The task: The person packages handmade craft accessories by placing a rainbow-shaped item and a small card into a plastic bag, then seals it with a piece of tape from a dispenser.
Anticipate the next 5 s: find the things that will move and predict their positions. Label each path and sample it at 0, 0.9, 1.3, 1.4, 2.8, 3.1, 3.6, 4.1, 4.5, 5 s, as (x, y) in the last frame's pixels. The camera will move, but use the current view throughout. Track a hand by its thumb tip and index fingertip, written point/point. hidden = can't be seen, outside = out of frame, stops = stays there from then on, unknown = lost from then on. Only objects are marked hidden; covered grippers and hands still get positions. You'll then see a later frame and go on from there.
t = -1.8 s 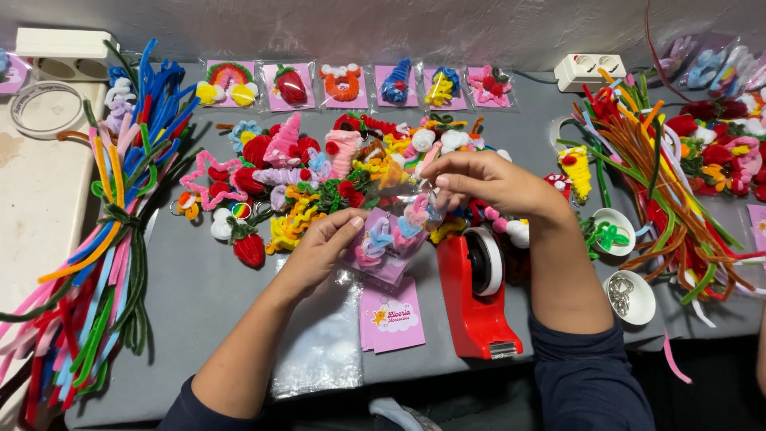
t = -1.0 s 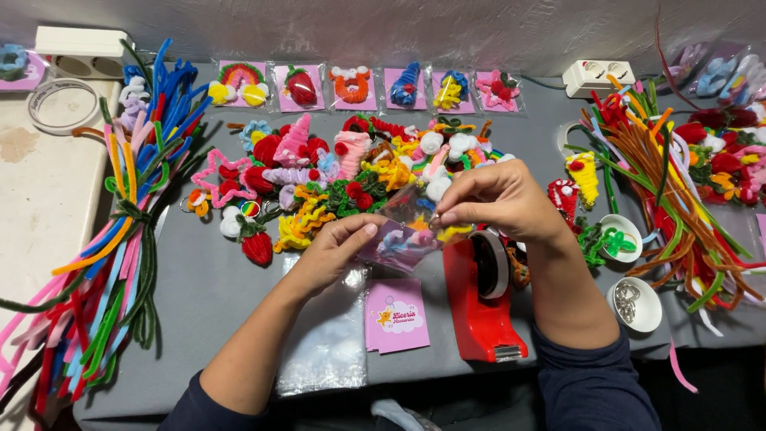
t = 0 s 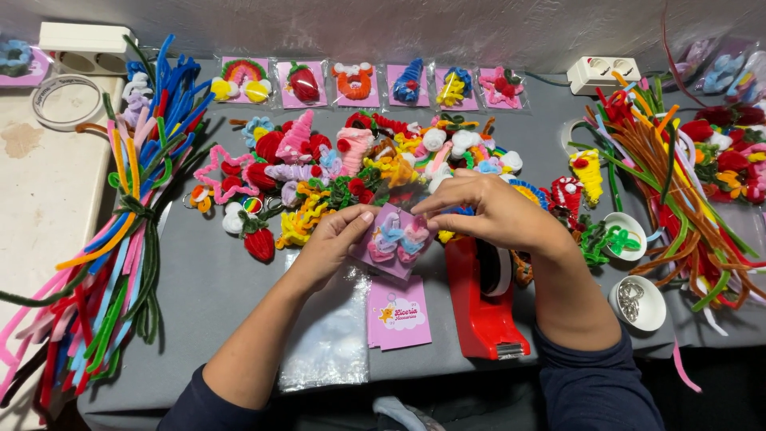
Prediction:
clear packet with pink-blue butterfly charm and card: (396, 239) (386, 207) (382, 207) (381, 207) (427, 186) (439, 183) (438, 183) (435, 176) (434, 185) (443, 194)
left hand: (372, 216)/(391, 214) (346, 199)/(368, 188) (359, 204)/(373, 184) (356, 204)/(368, 186) (395, 149)/(394, 136) (404, 147)/(402, 139) (397, 151)/(406, 119) (394, 152)/(400, 145) (395, 145)/(401, 143) (399, 147)/(410, 146)
right hand: (427, 222)/(415, 216) (438, 187)/(434, 148) (415, 215)/(413, 219) (421, 212)/(420, 216) (476, 146)/(487, 134) (490, 140)/(506, 132) (485, 152)/(487, 134) (486, 144)/(476, 138) (488, 149)/(475, 146) (499, 160)/(484, 153)

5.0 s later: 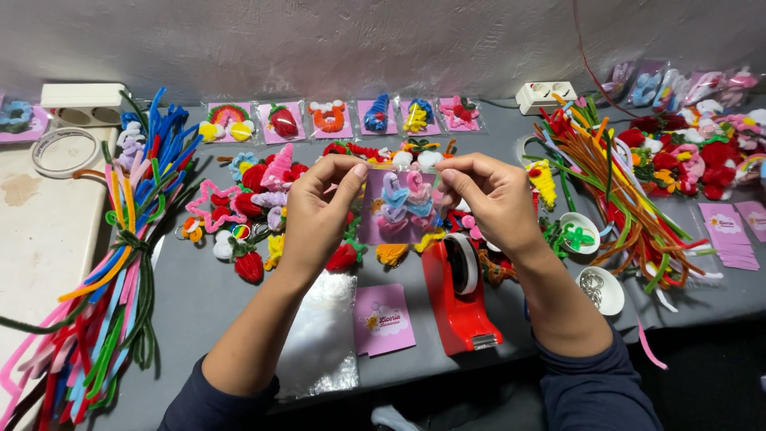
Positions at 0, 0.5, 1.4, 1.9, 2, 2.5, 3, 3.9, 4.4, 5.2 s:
clear packet with pink-blue butterfly charm and card: (403, 204) (417, 262) (416, 257) (415, 249) (417, 250) (416, 250) (383, 258) (389, 272) (390, 271) (394, 225)
small piece of clear tape: hidden hidden hidden hidden hidden hidden hidden (498, 329) (492, 339) (407, 229)
left hand: (361, 166)/(370, 165) (380, 208)/(390, 211) (415, 244)/(410, 222) (386, 233)/(385, 226) (385, 236)/(383, 229) (383, 241)/(381, 238) (347, 256)/(342, 254) (356, 269)/(352, 268) (357, 268)/(352, 267) (371, 232)/(367, 226)
right hand: (447, 172)/(435, 167) (480, 222)/(462, 220) (433, 240)/(427, 236) (444, 234)/(433, 220) (446, 234)/(436, 219) (468, 217)/(456, 217) (493, 299)/(486, 295) (502, 332)/(498, 337) (492, 342)/(492, 348) (414, 229)/(415, 232)

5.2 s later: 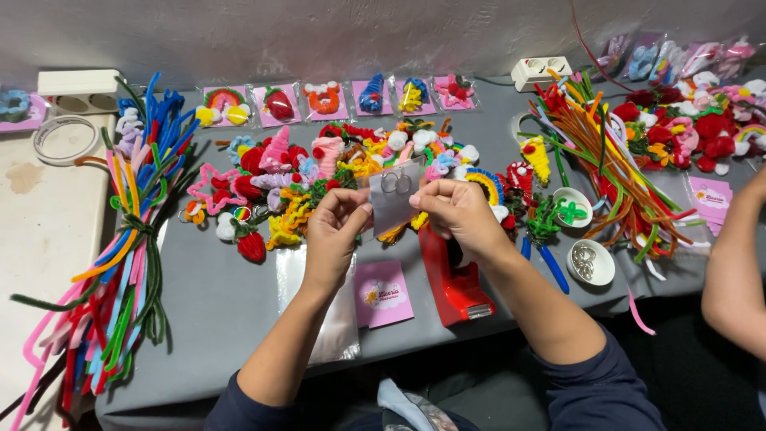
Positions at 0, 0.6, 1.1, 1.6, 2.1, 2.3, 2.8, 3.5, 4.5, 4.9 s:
clear packet with pink-blue butterfly charm and card: (394, 198) (392, 198) (384, 199) (379, 198) (369, 203) (375, 208) (363, 212) (361, 220) (369, 208) (368, 211)
small piece of clear tape: (407, 201) (394, 198) (385, 205) hidden hidden hidden hidden hidden hidden hidden
left hand: (371, 204)/(366, 199) (373, 206)/(367, 204) (364, 207)/(358, 206) (349, 201)/(344, 196) (353, 201)/(357, 177) (347, 204)/(355, 191) (328, 208)/(340, 201) (329, 218)/(341, 203) (347, 218)/(338, 211) (345, 216)/(338, 209)
right hand: (413, 200)/(415, 204) (402, 198)/(401, 196) (394, 207)/(409, 198) (397, 200)/(406, 190) (380, 205)/(377, 196) (395, 219)/(380, 179) (389, 221)/(379, 161) (393, 221)/(374, 175) (396, 191)/(394, 189) (392, 208)/(382, 193)

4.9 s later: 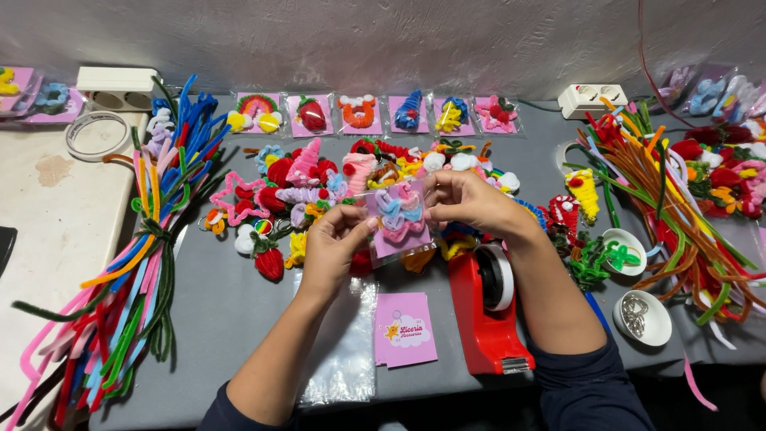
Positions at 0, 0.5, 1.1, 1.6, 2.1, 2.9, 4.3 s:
clear packet with pink-blue butterfly charm and card: (399, 218) (400, 224) (390, 238) (387, 242) (393, 210) (389, 203) (537, 109)
left hand: (375, 220)/(369, 213) (368, 212)/(369, 204) (360, 207)/(371, 219) (357, 212)/(366, 225) (367, 215)/(366, 211) (363, 209)/(359, 202) (358, 208)/(364, 199)
right hand: (423, 217)/(414, 202) (425, 198)/(426, 199) (415, 209)/(409, 209) (415, 215)/(411, 216) (423, 205)/(423, 201) (417, 198)/(417, 195) (549, 104)/(560, 94)

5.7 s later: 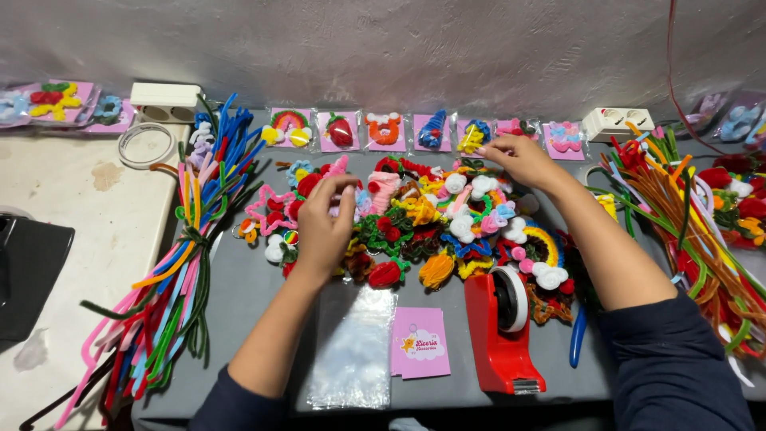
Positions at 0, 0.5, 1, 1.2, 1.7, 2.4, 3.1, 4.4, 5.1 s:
pipe-cleaner rainbow with white clouds: hidden hidden hidden hidden (484, 202) (484, 202) (484, 202) (491, 210) (490, 216)
left hand: (351, 188)/(359, 181) (403, 205)/(396, 179) (363, 166)/(344, 149) (349, 178)/(321, 165) (363, 165)/(342, 138) (402, 186)/(393, 184) (420, 199)/(424, 194) (335, 304)/(315, 309) (332, 305)/(324, 303)
right hand: (481, 152)/(479, 153) (442, 206)/(430, 184) (464, 178)/(467, 179) (487, 178)/(510, 194) (508, 171)/(540, 167) (531, 177)/(530, 175) (555, 196)/(550, 193) (521, 207)/(510, 203) (429, 340)/(420, 298)

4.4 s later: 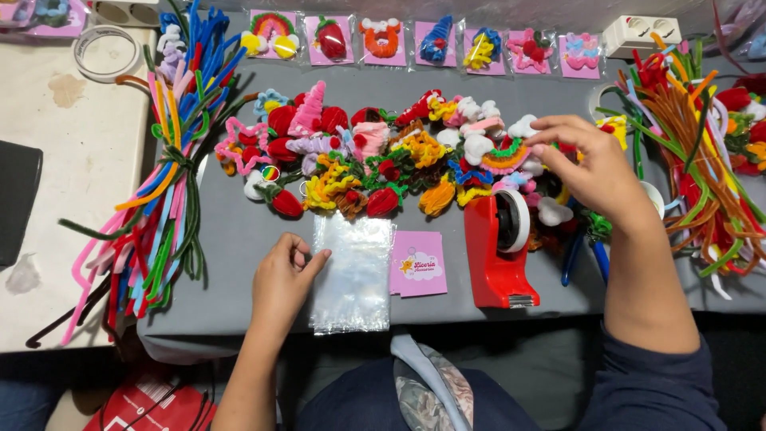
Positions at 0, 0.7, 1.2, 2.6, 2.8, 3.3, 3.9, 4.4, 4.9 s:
pink logo card: (419, 263) (419, 263) (414, 266) (441, 177) (429, 192) (407, 220) (404, 226) (375, 183) (370, 173)
clear plastic bag: (352, 273) (352, 273) (352, 273) (421, 185) (416, 188) (407, 212) (407, 217) (376, 175) (369, 161)
pipe-cleaner rainbow with white clouds: (504, 152) (519, 163) (519, 163) (519, 163) (519, 163) (519, 163) (519, 163) (519, 163) (504, 165)
left hand: (326, 254)/(305, 260) (323, 255)/(315, 253) (325, 251)/(335, 251) (401, 186)/(407, 179) (392, 183)/(399, 179) (402, 204)/(409, 200) (406, 221)/(408, 220) (364, 170)/(373, 161) (362, 170)/(364, 153)
right hand: (537, 149)/(525, 144) (426, 289)/(417, 247) (428, 290)/(416, 242) (475, 163)/(471, 151) (463, 155)/(445, 160) (428, 191)/(424, 190) (431, 202)/(426, 198) (526, 115)/(519, 106) (490, 147)/(489, 137)

